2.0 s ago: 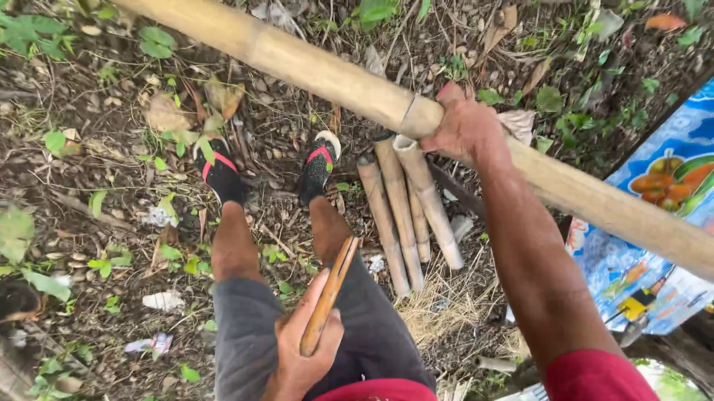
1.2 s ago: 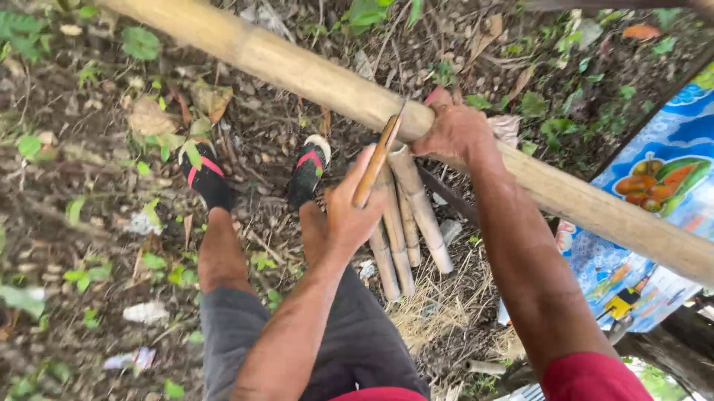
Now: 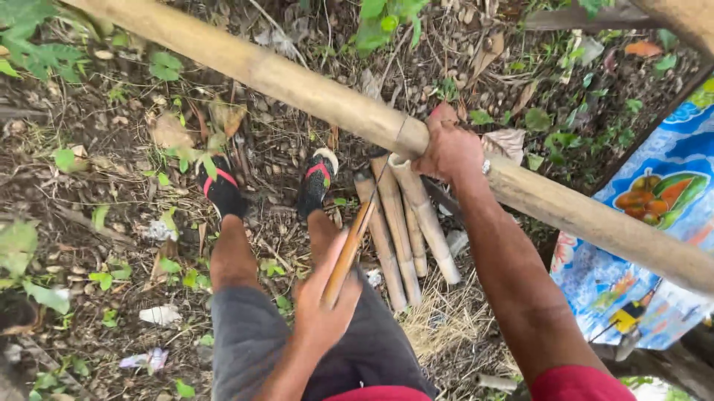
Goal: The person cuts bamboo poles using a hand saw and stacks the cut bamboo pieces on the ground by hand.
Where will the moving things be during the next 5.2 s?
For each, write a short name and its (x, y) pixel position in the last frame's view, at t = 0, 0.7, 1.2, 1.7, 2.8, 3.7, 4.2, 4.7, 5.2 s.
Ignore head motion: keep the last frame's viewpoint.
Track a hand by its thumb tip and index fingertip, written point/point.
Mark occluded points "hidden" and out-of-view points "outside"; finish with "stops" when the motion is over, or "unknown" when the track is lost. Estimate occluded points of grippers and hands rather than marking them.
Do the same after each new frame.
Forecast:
hand saw with wooden handle: (367, 207) (347, 256) (370, 197) (392, 137) (294, 161) (350, 221) (353, 233) (357, 217) (380, 167)
long bamboo pole: (399, 133) (401, 132) (397, 137) (409, 128) (377, 126) (387, 129) (392, 130) stops
left hand: (350, 277)/(340, 234) (329, 325)/(317, 280) (355, 263)/(348, 218) (375, 209)/(369, 167) (276, 237)/(262, 193) (330, 296)/(320, 251) (331, 303)/(320, 260) (339, 292)/(329, 251) (362, 236)/(353, 198)

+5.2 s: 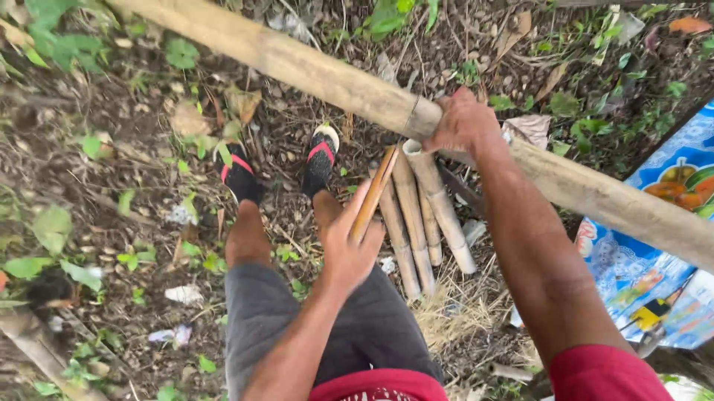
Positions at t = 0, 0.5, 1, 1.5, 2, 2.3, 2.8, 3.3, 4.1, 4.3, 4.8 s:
hand saw with wooden handle: (392, 153) (407, 114) (402, 122) (404, 114) (391, 151) (376, 173) (405, 125) (391, 123) (388, 150) (336, 242) (351, 244)
left hand: (371, 221)/(364, 183) (388, 180)/(380, 142) (385, 194)/(378, 153) (387, 182)/(379, 143) (369, 221)/(365, 180) (358, 240)/(350, 201) (391, 194)/(379, 152) (390, 196)/(375, 156) (375, 216)/(364, 175) (315, 299)/(305, 256) (330, 319)/(320, 274)
right hand: (426, 152)/(439, 109) (424, 152)/(440, 113) (414, 154)/(436, 109) (414, 155)/(438, 114) (415, 158)/(442, 116) (413, 159)/(440, 108) (419, 153)/(439, 100) (423, 136)/(446, 102) (421, 153)/(441, 113) (426, 148)/(447, 106) (424, 162)/(439, 123)

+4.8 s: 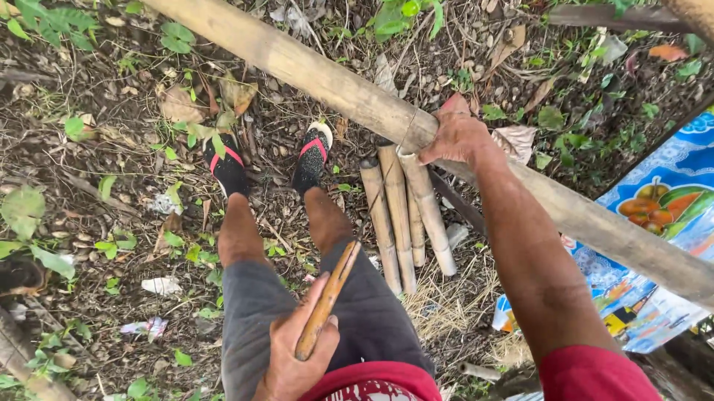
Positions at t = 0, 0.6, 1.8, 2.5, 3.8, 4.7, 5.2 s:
hand saw with wooden handle: (353, 248) (351, 225) (343, 246) (362, 213) (351, 225) (352, 177) (349, 209)
long bamboo pole: (412, 128) (405, 124) (412, 127) (412, 132) (408, 124) (419, 123) (395, 125)
left hand: (331, 322)/(321, 277) (329, 304)/(321, 262) (322, 313)/(310, 275) (337, 282)/(331, 243) (333, 292)/(322, 252) (329, 247)/(318, 209) (325, 278)/(317, 235)
right hand: (422, 170)/(438, 133) (414, 162)/(438, 121) (427, 161)/(445, 131) (426, 170)/(446, 133) (426, 165)/(439, 129) (430, 159)/(435, 111) (409, 164)/(438, 123)

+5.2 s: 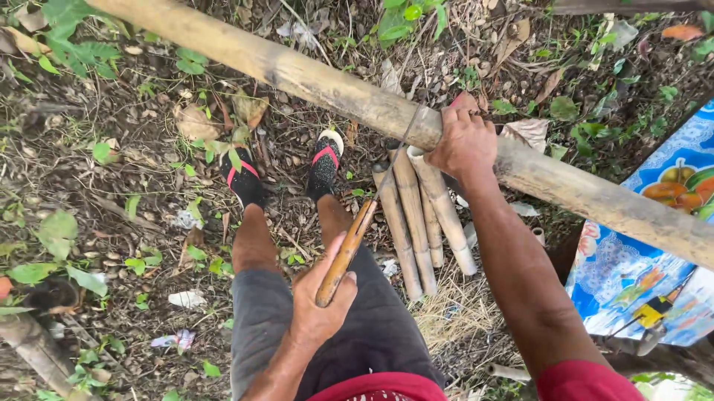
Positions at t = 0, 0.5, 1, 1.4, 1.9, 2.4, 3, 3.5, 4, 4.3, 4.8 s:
hand saw with wooden handle: (369, 206) (361, 237) (404, 161) (413, 137) (410, 147) (399, 159) (410, 128) (360, 228) (373, 224) (418, 124) (389, 206)
long bamboo pole: (408, 123) (406, 124) (410, 126) (420, 134) (418, 132) (413, 128) (419, 114) (416, 121) (418, 127) (421, 130) (414, 139)
left hand: (351, 275)/(340, 233) (335, 312)/(328, 267) (380, 228)/(375, 185) (393, 208)/(385, 175) (389, 211)/(380, 170) (382, 217)/(378, 182) (388, 197)/(382, 165) (341, 303)/(330, 265) (357, 284)/(347, 246) (396, 196)/(385, 157) (370, 260)/(363, 226)

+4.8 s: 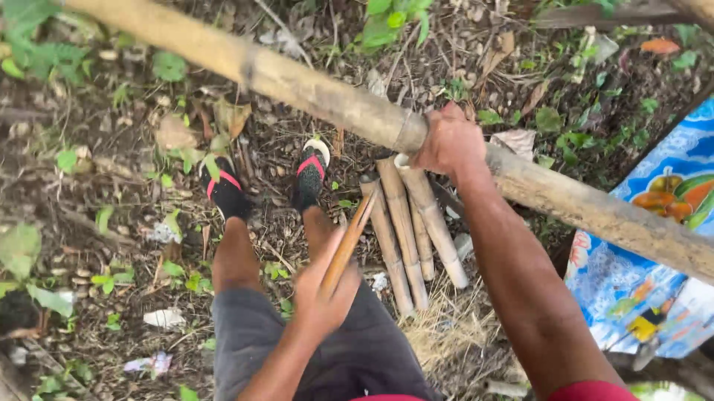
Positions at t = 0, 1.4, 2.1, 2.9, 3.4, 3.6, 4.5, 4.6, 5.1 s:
hand saw with wooden handle: (369, 198) (360, 193) (391, 144) (415, 89) (414, 104) (412, 111) (357, 161) (349, 186) (328, 253)
long bamboo pole: (399, 129) (406, 105) (409, 112) (419, 110) (396, 112) (391, 118) (399, 118) (396, 129) (393, 117)
left hand: (348, 256)/(339, 219) (337, 265)/(327, 220) (365, 215)/(363, 172) (394, 161)/(388, 119) (397, 172)/(385, 125) (397, 178)/(384, 134) (340, 241)/(325, 198) (333, 261)/(318, 219) (302, 339)/(290, 291)
right hand: (411, 155)/(436, 113) (424, 141)/(441, 124) (425, 150)/(440, 123) (412, 149)/(439, 101) (425, 149)/(443, 114) (419, 147)/(440, 125) (414, 160)/(437, 127) (412, 158)/(436, 125) (408, 162)/(432, 123)

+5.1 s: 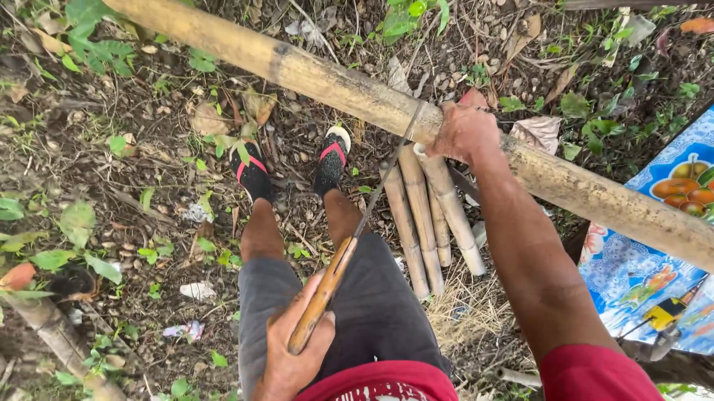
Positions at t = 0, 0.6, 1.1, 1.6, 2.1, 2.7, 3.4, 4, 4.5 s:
hand saw with wooden handle: (351, 241) (343, 260) (408, 129) (345, 233) (368, 211) (416, 112) (376, 202) (401, 140) (405, 142)
long bamboo pole: (411, 118) (413, 118) (427, 119) (418, 111) (414, 117) (426, 125) (414, 117) (424, 115) (429, 115)
left hand: (329, 316)/(318, 273) (317, 336)/(310, 293) (388, 201)/(378, 164) (321, 305)/(313, 266) (348, 274)/(341, 234) (396, 169)/(388, 128) (356, 269)/(346, 230) (383, 210)/(376, 168) (378, 198)/(376, 163)
right hand: (425, 160)/(448, 122) (428, 155)/(449, 124) (433, 151)/(452, 112) (427, 154)/(448, 113) (434, 147)/(453, 118) (429, 157)/(451, 119) (426, 149)/(447, 111) (429, 153)/(445, 116) (437, 144)/(457, 119)

